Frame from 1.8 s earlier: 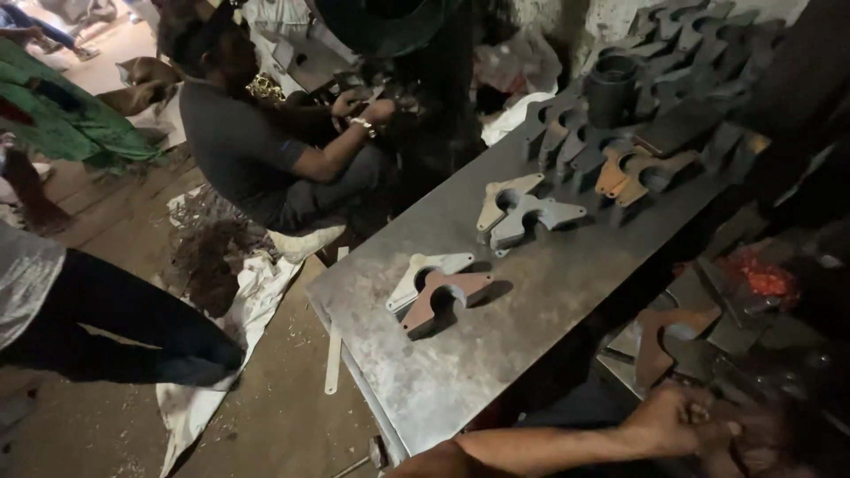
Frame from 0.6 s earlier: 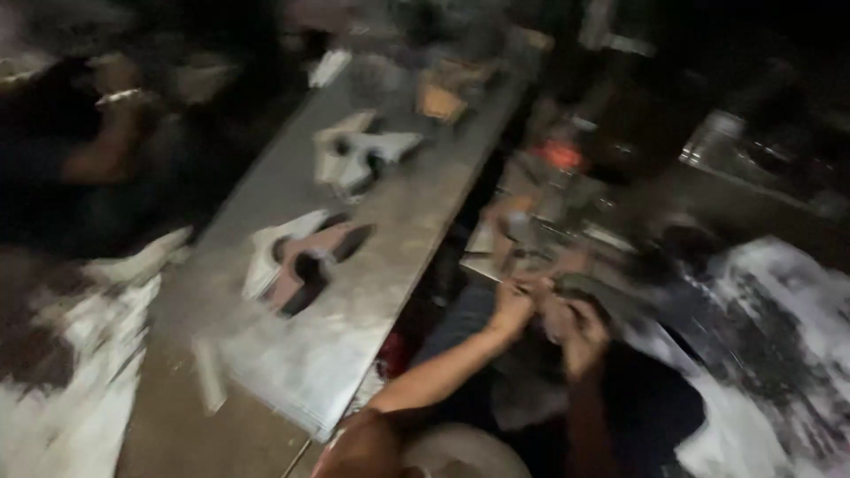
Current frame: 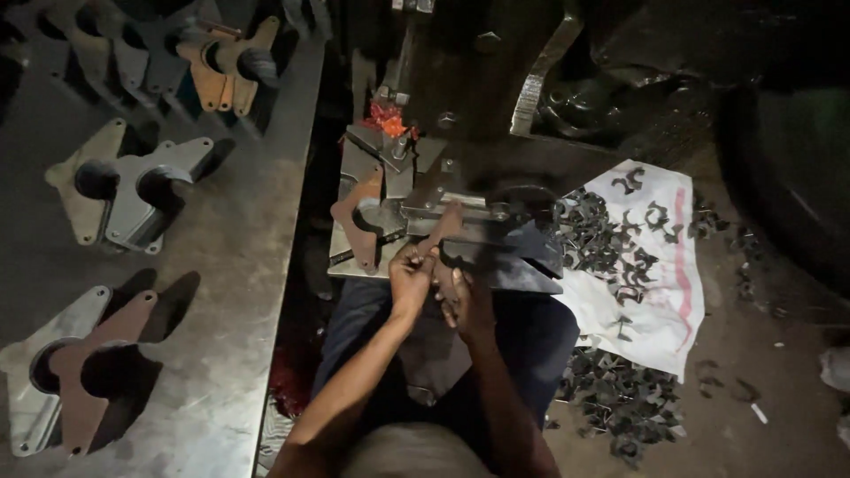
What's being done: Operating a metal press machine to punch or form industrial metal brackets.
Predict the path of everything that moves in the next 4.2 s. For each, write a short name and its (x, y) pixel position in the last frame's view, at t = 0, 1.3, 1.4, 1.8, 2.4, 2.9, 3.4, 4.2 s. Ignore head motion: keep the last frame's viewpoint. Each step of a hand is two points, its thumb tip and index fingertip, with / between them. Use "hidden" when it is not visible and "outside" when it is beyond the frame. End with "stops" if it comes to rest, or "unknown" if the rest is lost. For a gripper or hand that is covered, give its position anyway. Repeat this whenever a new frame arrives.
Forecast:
rust-brown notched metal bracket: (440, 248) (448, 246) (448, 239) (426, 235) (436, 251) hidden hidden hidden
rust-brown notched metal bracket: (347, 216) (347, 216) (347, 216) (347, 216) (347, 216) (361, 218) (364, 228) (437, 245)
left hand: (436, 250)/(427, 266) (422, 263)/(420, 251) (426, 254)/(431, 230) (419, 232)/(424, 221) (377, 260)/(374, 251) (349, 210)/(335, 220) (376, 235)/(365, 235) (426, 222)/(415, 241)
right hand: (456, 272)/(445, 273) (482, 236)/(443, 254) (490, 245)/(448, 255) (478, 253)/(462, 243) (452, 260)/(445, 251) (491, 247)/(477, 230) (417, 229)/(384, 221) (448, 257)/(435, 265)

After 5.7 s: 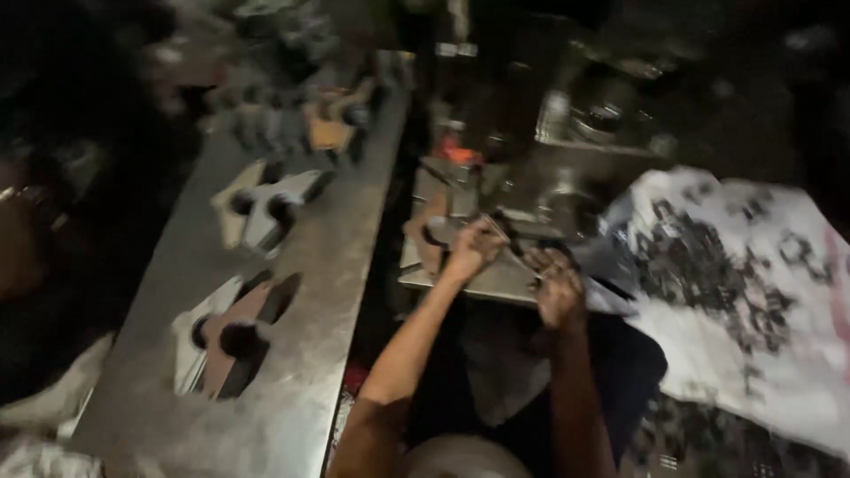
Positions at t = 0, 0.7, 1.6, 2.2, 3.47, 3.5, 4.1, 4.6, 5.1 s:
rust-brown notched metal bracket: (513, 244) (523, 266) hidden hidden hidden hidden hidden hidden hidden
rust-brown notched metal bracket: (420, 230) (420, 230) (418, 239) (503, 255) (514, 250) (517, 251) (495, 261) (512, 260) hidden
rust-brown notched metal bracket: hidden hidden hidden (411, 231) (411, 231) (411, 231) (411, 231) (432, 221) (415, 245)
left hand: (497, 248)/(500, 230) (463, 269)/(468, 260) (413, 243)/(405, 245) (496, 230)/(492, 251) (512, 252)/(523, 237) (513, 256)/(520, 241) (481, 282)/(485, 280) (426, 238)/(408, 216) (405, 236)/(394, 244)
right hand: (566, 266)/(545, 249) (530, 277)/(525, 268) (555, 268)/(563, 254) (520, 271)/(506, 275) (534, 289)/(536, 285) (533, 289)/(533, 285) (514, 277)/(505, 263) (527, 274)/(524, 260) (554, 270)/(560, 261)

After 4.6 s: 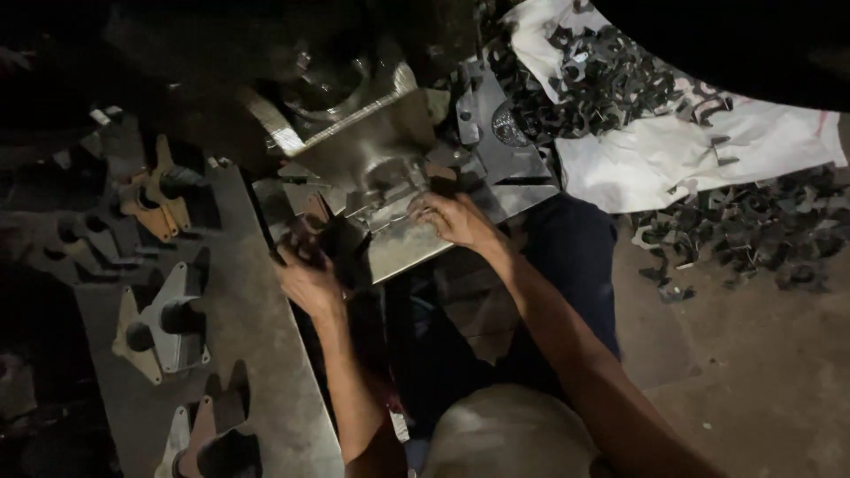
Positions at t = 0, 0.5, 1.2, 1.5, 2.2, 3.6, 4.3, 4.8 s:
rust-brown notched metal bracket: (313, 228) (331, 248) (389, 221) (402, 225) (420, 216) (421, 199) hidden hidden
rust-brown notched metal bracket: hidden hidden (303, 264) (303, 264) (303, 264) (311, 249) (353, 234) (394, 220)
left hand: (318, 249)/(283, 243) (314, 249)/(311, 261) (368, 202)/(378, 222) (376, 219)/(381, 228) (397, 212)/(392, 205) (300, 253)/(297, 261) (346, 236)/(337, 237) (382, 222)/(391, 235)
right hand: (426, 218)/(413, 209) (450, 196)/(449, 184) (405, 227)/(405, 236) (427, 223)/(422, 223) (440, 204)/(423, 193) (420, 206)/(430, 171) (440, 210)/(420, 224) (408, 220)/(411, 238)

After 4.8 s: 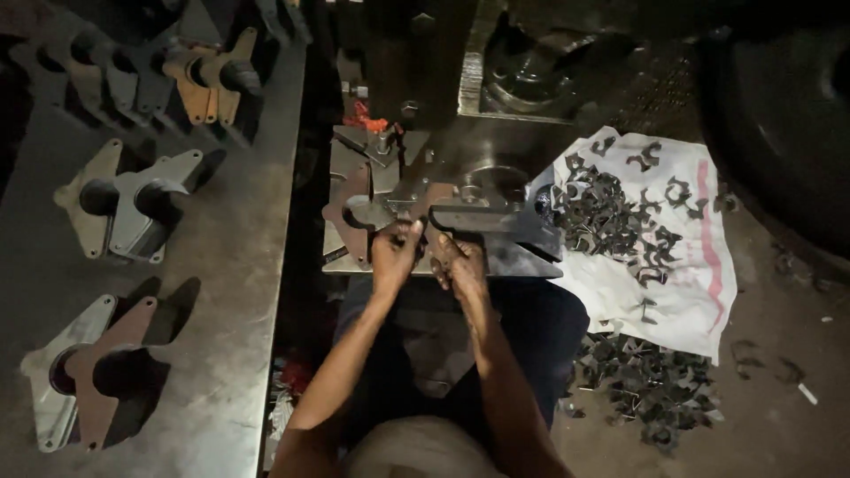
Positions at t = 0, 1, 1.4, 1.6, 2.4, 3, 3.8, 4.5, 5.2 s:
rust-brown notched metal bracket: (430, 228) (415, 223) (431, 251) (428, 247) (435, 244) (431, 240) (461, 233) hidden hidden
rust-brown notched metal bracket: (336, 212) (336, 212) (336, 212) (336, 212) (336, 212) (336, 212) (321, 231) (389, 251) (413, 222)
left hand: (420, 225)/(418, 240) (407, 217)/(411, 211) (422, 249)/(429, 238) (421, 256)/(426, 248) (424, 259)/(425, 251) (427, 256)/(428, 249) (309, 224)/(297, 233) (376, 227)/(368, 234) (412, 241)/(408, 243)
right hand: (442, 235)/(434, 253) (473, 232)/(454, 222) (449, 251)/(440, 249) (447, 248)/(439, 236) (452, 247)/(442, 236) (451, 241)/(442, 233) (476, 243)/(477, 226) (428, 267)/(403, 277) (437, 239)/(428, 256)

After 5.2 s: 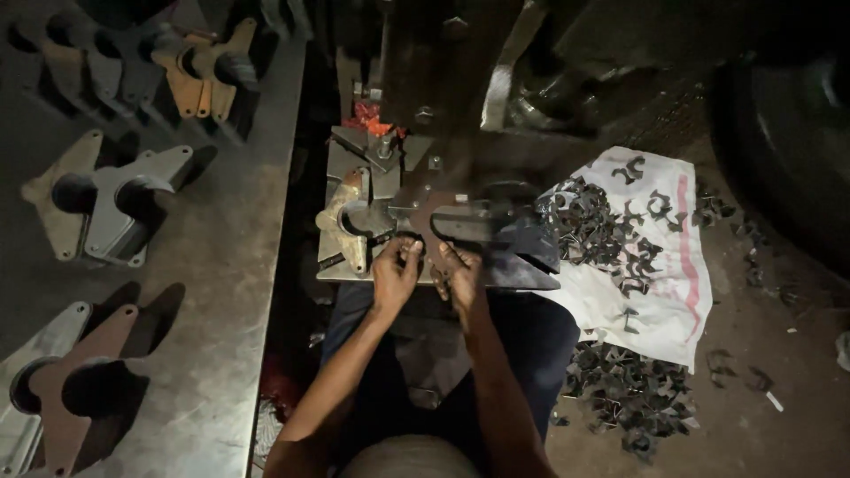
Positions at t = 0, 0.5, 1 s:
rust-brown notched metal bracket: (424, 226) (443, 228) (433, 246)
left hand: (417, 245)/(413, 247) (425, 241)/(423, 219) (415, 235)/(419, 232)
right hand: (443, 244)/(432, 260) (475, 239)/(445, 246) (450, 266)/(440, 265)

